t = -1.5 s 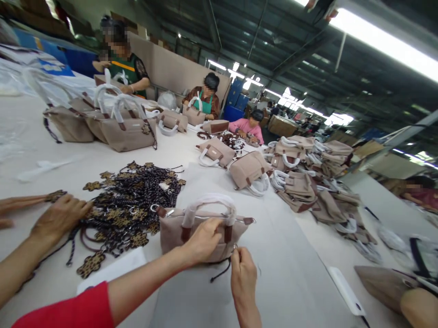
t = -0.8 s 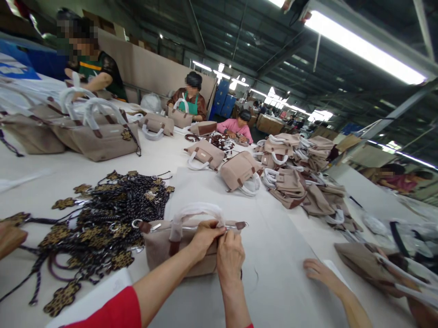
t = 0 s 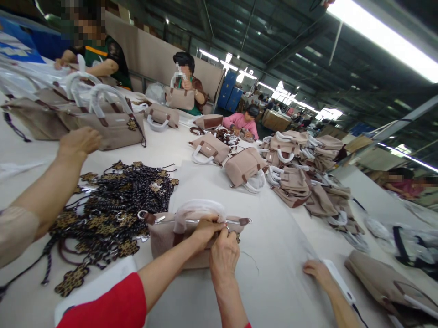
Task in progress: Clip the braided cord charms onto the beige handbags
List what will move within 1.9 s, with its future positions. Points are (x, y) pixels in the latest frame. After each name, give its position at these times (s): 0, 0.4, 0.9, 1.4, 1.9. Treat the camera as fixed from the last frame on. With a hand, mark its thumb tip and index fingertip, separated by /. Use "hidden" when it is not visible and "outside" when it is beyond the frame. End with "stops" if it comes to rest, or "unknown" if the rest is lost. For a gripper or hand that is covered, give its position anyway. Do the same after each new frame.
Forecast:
beige handbag with wrapped handles: (188, 241) (190, 242) (190, 244) (188, 243) (186, 259)
braided cord flower charm: (233, 237) (221, 247) (222, 261) (216, 254) (209, 259)
left hand: (230, 224)/(223, 227) (229, 227)/(220, 227) (228, 230)/(218, 235) (226, 230)/(221, 236) (215, 226)/(221, 223)
right hand: (226, 236)/(220, 235) (219, 243)/(210, 242) (223, 245)/(216, 249) (228, 247)/(226, 244) (229, 222)/(219, 211)

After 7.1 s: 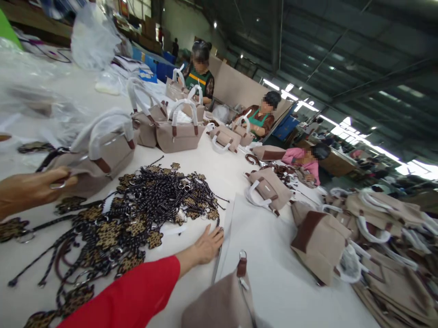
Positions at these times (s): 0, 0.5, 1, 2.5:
beige handbag with wrapped handles: hidden hidden (177, 278) (193, 305)
braided cord flower charm: hidden hidden (178, 320) outside
pile of braided cord charms: (140, 214) (137, 198) (132, 206) (132, 206)
left hand: (215, 248)/(224, 237) (181, 213)/(188, 206) (149, 222)/(155, 214) (215, 239)/(222, 229)

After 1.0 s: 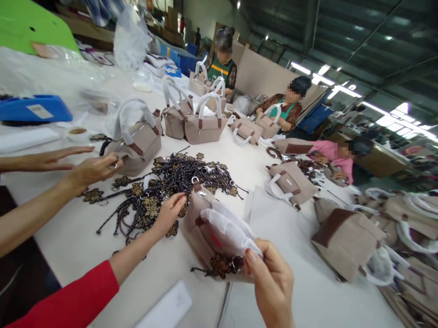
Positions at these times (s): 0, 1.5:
beige handbag with wrapped handles: (216, 239) (225, 264)
braided cord flower charm: (219, 265) (220, 282)
left hand: (187, 200)/(188, 196) (242, 218)/(247, 210)
right hand: (251, 255)/(247, 266) (245, 236)/(259, 217)

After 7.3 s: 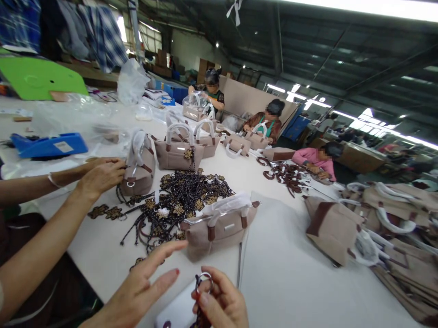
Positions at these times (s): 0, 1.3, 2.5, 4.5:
braided cord flower charm: (201, 302) (210, 302) (202, 295) (216, 283)
left hand: (176, 268)/(178, 249) (217, 273)/(212, 285) (218, 272)/(213, 282) (216, 277)/(217, 289)
right hand: (206, 301)/(203, 272) (224, 296)/(219, 277) (225, 295)/(221, 282) (224, 284)/(216, 294)

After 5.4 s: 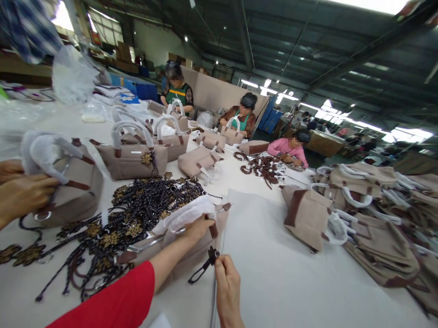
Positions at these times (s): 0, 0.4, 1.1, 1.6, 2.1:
braided cord flower charm: (207, 262) (231, 230) (224, 233) (220, 247) (213, 251)
right hand: (221, 259)/(215, 270) (221, 226)/(216, 230) (209, 234)/(205, 237) (226, 232)/(226, 221) (224, 229)/(223, 232)

